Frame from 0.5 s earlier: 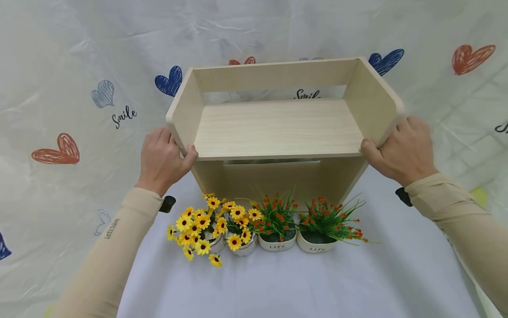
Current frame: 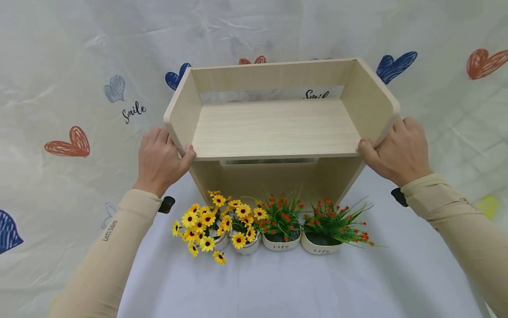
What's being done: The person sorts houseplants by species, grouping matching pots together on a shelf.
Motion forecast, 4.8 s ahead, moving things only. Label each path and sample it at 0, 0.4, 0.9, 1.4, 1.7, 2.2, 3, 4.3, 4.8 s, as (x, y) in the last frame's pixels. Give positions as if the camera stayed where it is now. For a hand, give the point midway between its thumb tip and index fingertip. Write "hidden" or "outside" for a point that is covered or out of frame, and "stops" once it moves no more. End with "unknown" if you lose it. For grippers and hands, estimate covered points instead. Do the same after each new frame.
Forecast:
right hand: (384, 142) (379, 141) (378, 148) (378, 145) (372, 143) (368, 158) (382, 196) (350, 226) (342, 232)

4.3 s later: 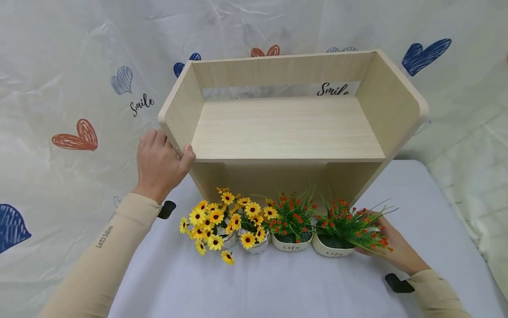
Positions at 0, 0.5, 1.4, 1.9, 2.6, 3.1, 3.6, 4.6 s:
cream Life pot with orange flowers and long grass: (336, 234) (336, 234) (336, 234) (344, 234) (357, 230) (361, 223) (361, 213) (336, 156)
right hand: (367, 230) (357, 236) (352, 239) (366, 249) (381, 232) (385, 224) (383, 225) (366, 153)

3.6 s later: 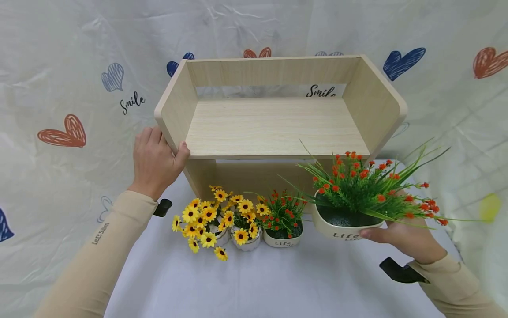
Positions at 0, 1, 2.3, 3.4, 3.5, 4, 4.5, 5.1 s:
cream Life pot with orange flowers and long grass: (349, 206) (329, 148) (299, 93) (252, 112) (249, 113) (235, 112) (224, 112) (211, 108)
right hand: (370, 218) (355, 147) (322, 87) (271, 110) (269, 111) (255, 112) (243, 113) (229, 112)

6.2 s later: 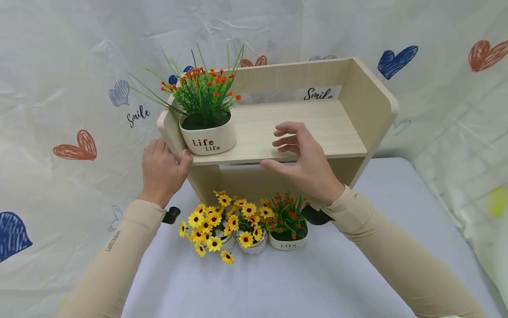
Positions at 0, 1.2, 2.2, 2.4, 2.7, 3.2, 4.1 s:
cream Life pot with orange flowers: (287, 229) (287, 229) (287, 229) (287, 229) (287, 228) (288, 229) (295, 218)
right hand: (278, 147) (316, 212) (307, 227) (305, 227) (302, 228) (302, 229) (311, 222)

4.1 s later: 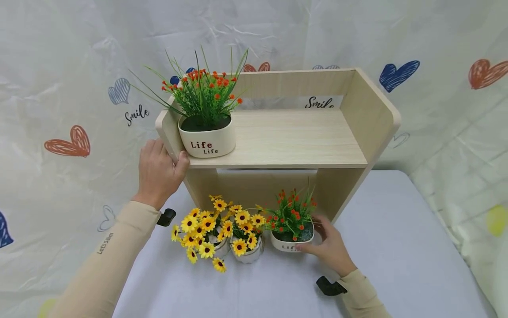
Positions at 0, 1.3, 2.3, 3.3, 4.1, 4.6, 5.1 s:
cream Life pot with orange flowers: (292, 227) (312, 207) (316, 145) (317, 121) (321, 114) stops
right hand: (308, 232) (333, 213) (337, 148) (340, 125) (345, 114) (354, 127) (357, 176)

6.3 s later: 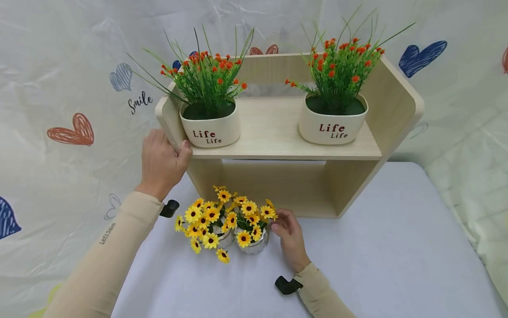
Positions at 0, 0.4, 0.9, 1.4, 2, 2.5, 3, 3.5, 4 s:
white pot of yellow daisies: (251, 227) (252, 227) (252, 226) (252, 227) (255, 226) (261, 218) (273, 208) (293, 191) (307, 185)
right hand: (280, 220) (266, 228) (259, 232) (258, 234) (262, 233) (268, 227) (283, 215) (303, 198) (317, 193)

